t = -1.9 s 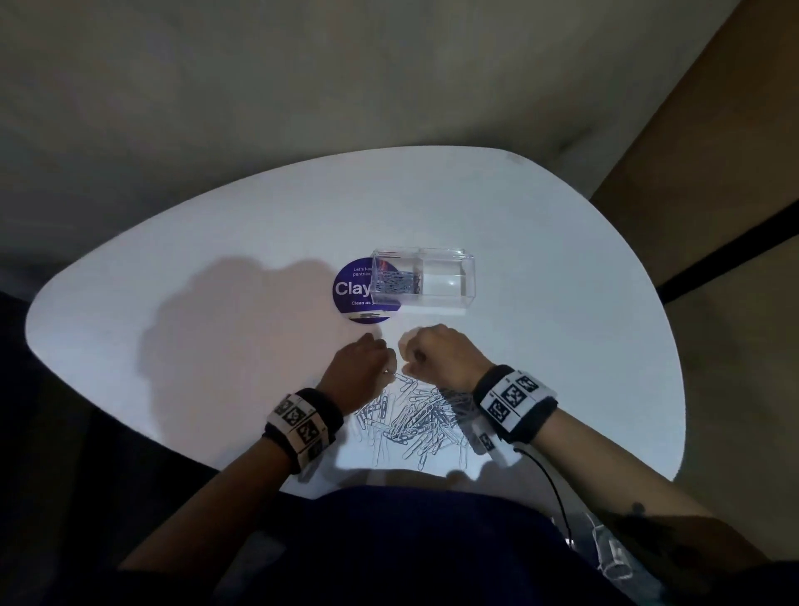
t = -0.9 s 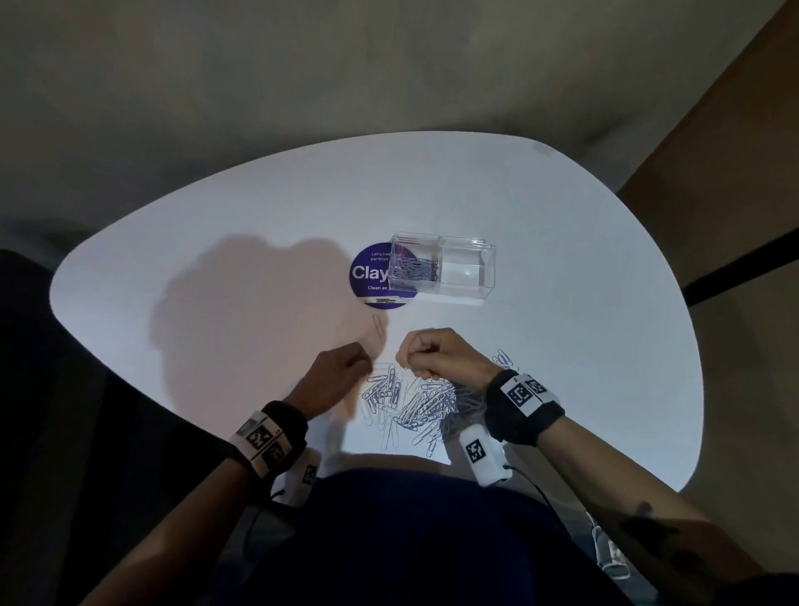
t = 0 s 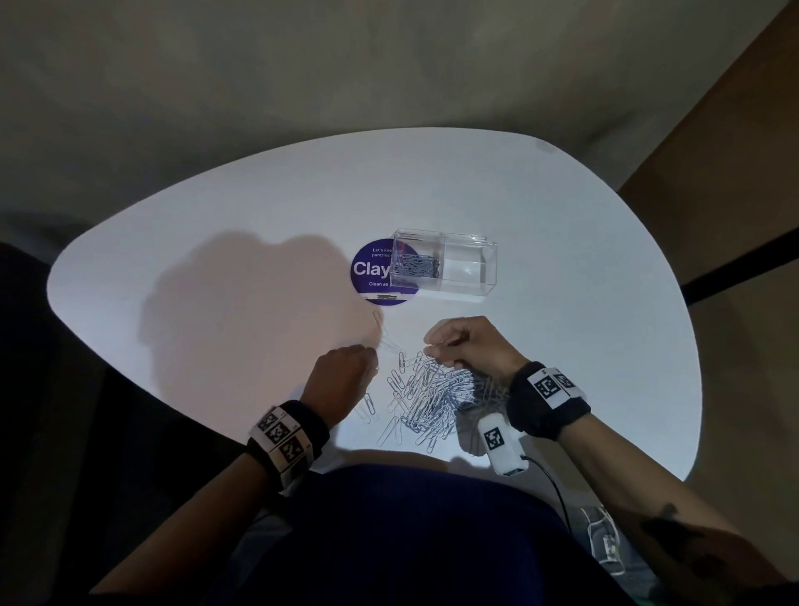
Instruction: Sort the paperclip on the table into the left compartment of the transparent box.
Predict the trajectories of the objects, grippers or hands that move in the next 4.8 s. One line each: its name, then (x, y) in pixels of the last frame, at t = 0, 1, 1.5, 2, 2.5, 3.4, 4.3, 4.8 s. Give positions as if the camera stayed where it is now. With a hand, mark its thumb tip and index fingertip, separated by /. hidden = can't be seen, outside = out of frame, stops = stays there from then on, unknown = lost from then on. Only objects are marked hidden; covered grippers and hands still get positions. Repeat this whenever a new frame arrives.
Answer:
small bunch of blue paperclips: hidden hidden (376, 363) (358, 351) (346, 340) hidden hidden hidden
left hand: (375, 368)/(371, 367) (367, 397)/(365, 387) (378, 370)/(367, 375) (351, 363)/(364, 353) (351, 339)/(339, 342) (375, 351)/(353, 363) (414, 348)/(415, 338) (413, 339)/(404, 347)
right hand: (431, 353)/(432, 347) (400, 375)/(395, 369) (407, 374)/(415, 370) (415, 369)/(417, 370) (414, 365)/(416, 368) (452, 309)/(457, 321) (517, 351)/(521, 354) (493, 357)/(507, 361)

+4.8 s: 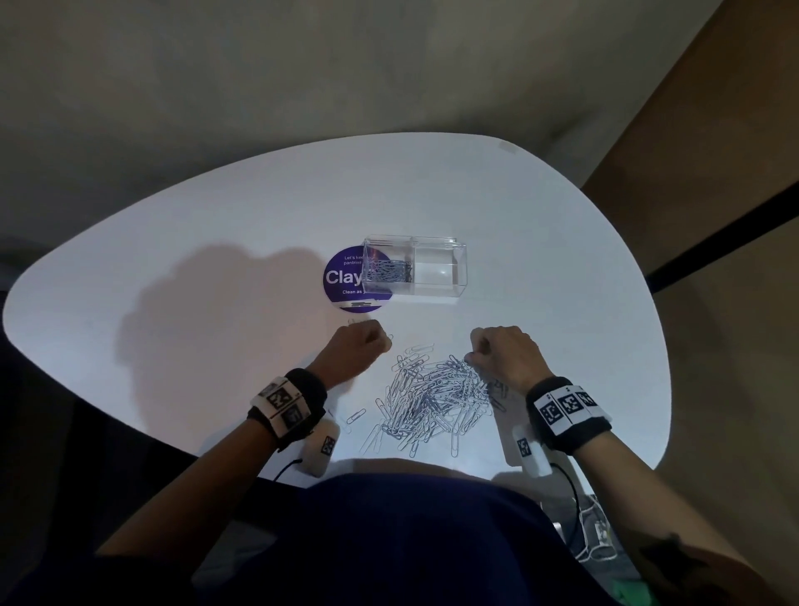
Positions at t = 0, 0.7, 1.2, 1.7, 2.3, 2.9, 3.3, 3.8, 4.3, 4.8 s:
small bunch of blue paperclips: hidden hidden hidden hidden hidden hidden (504, 370) (498, 356) (491, 341) (503, 360)
left hand: (388, 346)/(380, 354) (394, 263)/(395, 259) (339, 298)/(344, 301) (386, 392)/(395, 373) (372, 358)/(374, 352) (400, 370)/(393, 372) (380, 354)/(377, 356) (407, 370)/(406, 361) (393, 360)/(388, 361) (393, 342)/(385, 351)
right hand: (469, 357)/(483, 360) (453, 312)/(457, 314) (379, 256)/(372, 270) (434, 308)/(424, 314) (500, 410)/(508, 403) (487, 399)/(498, 395) (490, 380)/(484, 378) (450, 362)/(465, 360) (459, 355)/(477, 357) (488, 344)/(483, 352)

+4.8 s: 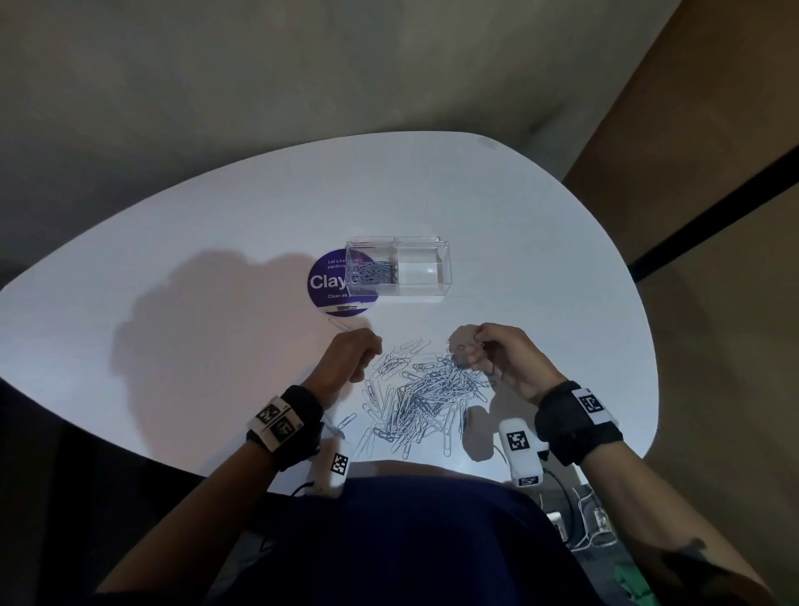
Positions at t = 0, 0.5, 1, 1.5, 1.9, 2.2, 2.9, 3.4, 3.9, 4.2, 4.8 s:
small bunch of blue paperclips: (491, 356) (483, 363) (446, 356) (466, 342) (450, 358) (446, 354) hidden hidden hidden hidden (490, 354)
left hand: (379, 345)/(372, 354) (393, 360)/(387, 363) (366, 356)/(359, 356) (391, 347)/(387, 353) (397, 359)/(396, 354) (395, 367)/(395, 366) (399, 382)/(388, 379) (365, 349)/(365, 355) (393, 370)/(394, 371) (397, 382)/(387, 379) (385, 347)/(369, 350)
right hand: (475, 341)/(470, 349) (473, 341)/(451, 345) (431, 369)/(430, 364) (454, 349)/(455, 356) (429, 367)/(434, 362) (433, 366)/(437, 367) (485, 327)/(495, 344) (485, 348)/(486, 347) (476, 358)/(488, 351) (473, 360)/(489, 360) (474, 326)/(483, 344)

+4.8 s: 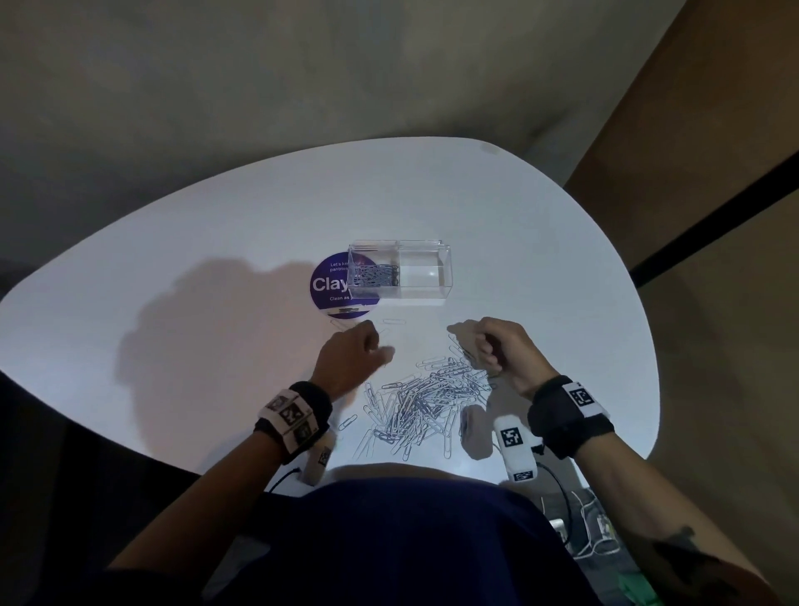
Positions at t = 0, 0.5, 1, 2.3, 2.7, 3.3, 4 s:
small bunch of blue paperclips: (491, 356) (445, 372) (449, 360) (464, 369) (467, 358) (453, 373) (437, 333)
left hand: (387, 349)/(371, 352) (394, 363)/(395, 360) (345, 349)/(349, 350) (357, 365)/(358, 360) (363, 367)/(352, 374) (398, 386)/(387, 380) (354, 358)/(354, 358)
right hand: (475, 328)/(483, 346) (433, 390)/(437, 382) (437, 374)/(437, 370) (440, 364)/(430, 360) (449, 342)/(455, 358) (436, 392)/(453, 388) (420, 311)/(422, 326)

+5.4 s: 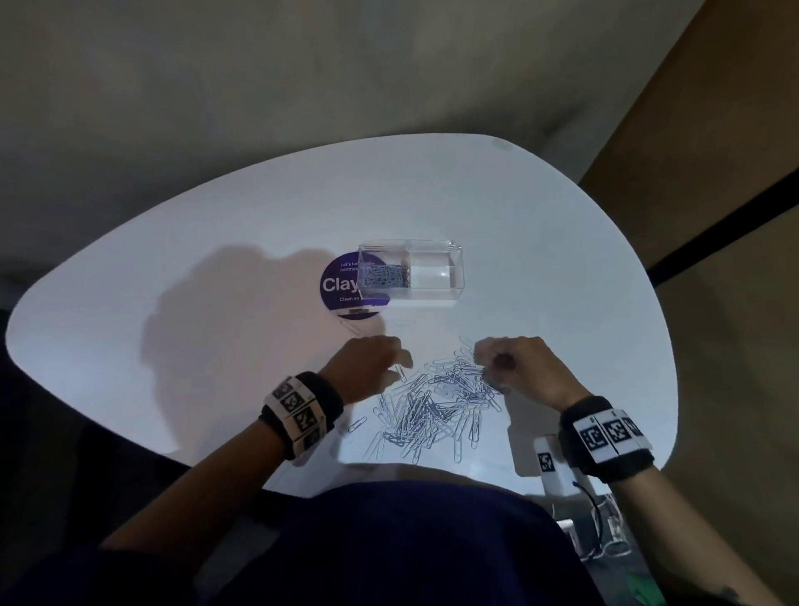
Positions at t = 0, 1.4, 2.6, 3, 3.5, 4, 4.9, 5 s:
small bunch of blue paperclips: hidden hidden hidden (507, 371) (518, 365) (497, 362) (487, 369) (473, 374)
left hand: (397, 375)/(407, 366) (416, 422)/(408, 402) (382, 371)/(373, 377) (402, 381)/(391, 386) (395, 383)/(396, 386) (387, 367)/(389, 373) (431, 370)/(439, 360) (430, 370)/(435, 364)
right hand: (494, 378)/(486, 374) (501, 386)/(498, 386) (476, 378)/(483, 378) (475, 381)/(485, 382) (492, 367)/(489, 367) (470, 372)/(469, 365) (471, 374)/(469, 376) (455, 387)/(461, 383)

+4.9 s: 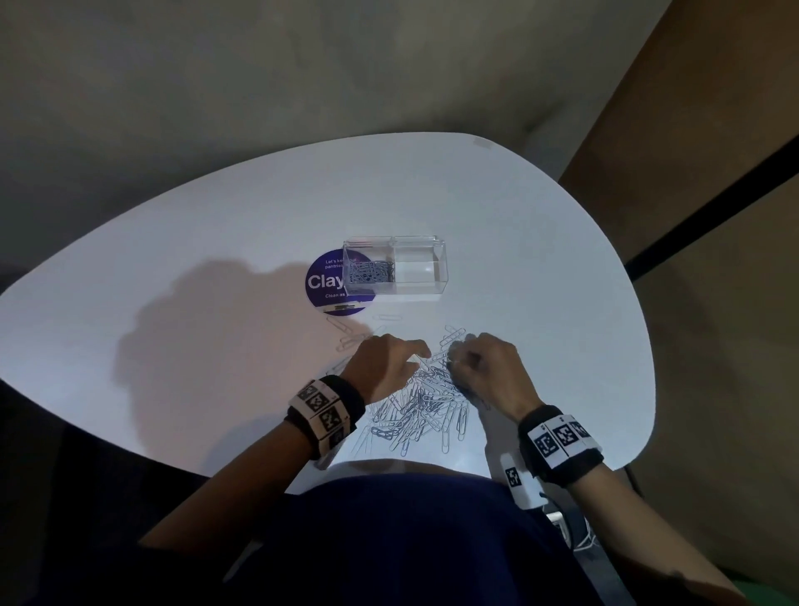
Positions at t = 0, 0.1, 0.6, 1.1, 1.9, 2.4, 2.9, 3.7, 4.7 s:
small bunch of blue paperclips: (472, 360) (458, 365) (478, 357) (478, 369) (489, 377) (497, 377) (495, 389) (498, 387) (469, 369)
small bunch of blue paperclips: hidden hidden hidden hidden (394, 374) (405, 370) (416, 367) (404, 368) (400, 383)
left hand: (417, 362)/(426, 353) (416, 363)/(421, 357) (408, 361)/(413, 355) (412, 364)/(412, 367) (404, 368)/(392, 369) (440, 372)/(416, 388) (430, 370)/(422, 366) (418, 377)/(412, 387) (413, 389)/(411, 386)
right hand: (456, 365)/(455, 368) (441, 379)/(447, 375) (457, 367)/(454, 357) (455, 387)/(460, 383) (474, 372)/(463, 369) (475, 387)/(487, 391) (486, 401)/(491, 401) (471, 366)/(488, 385) (444, 381)/(452, 383)

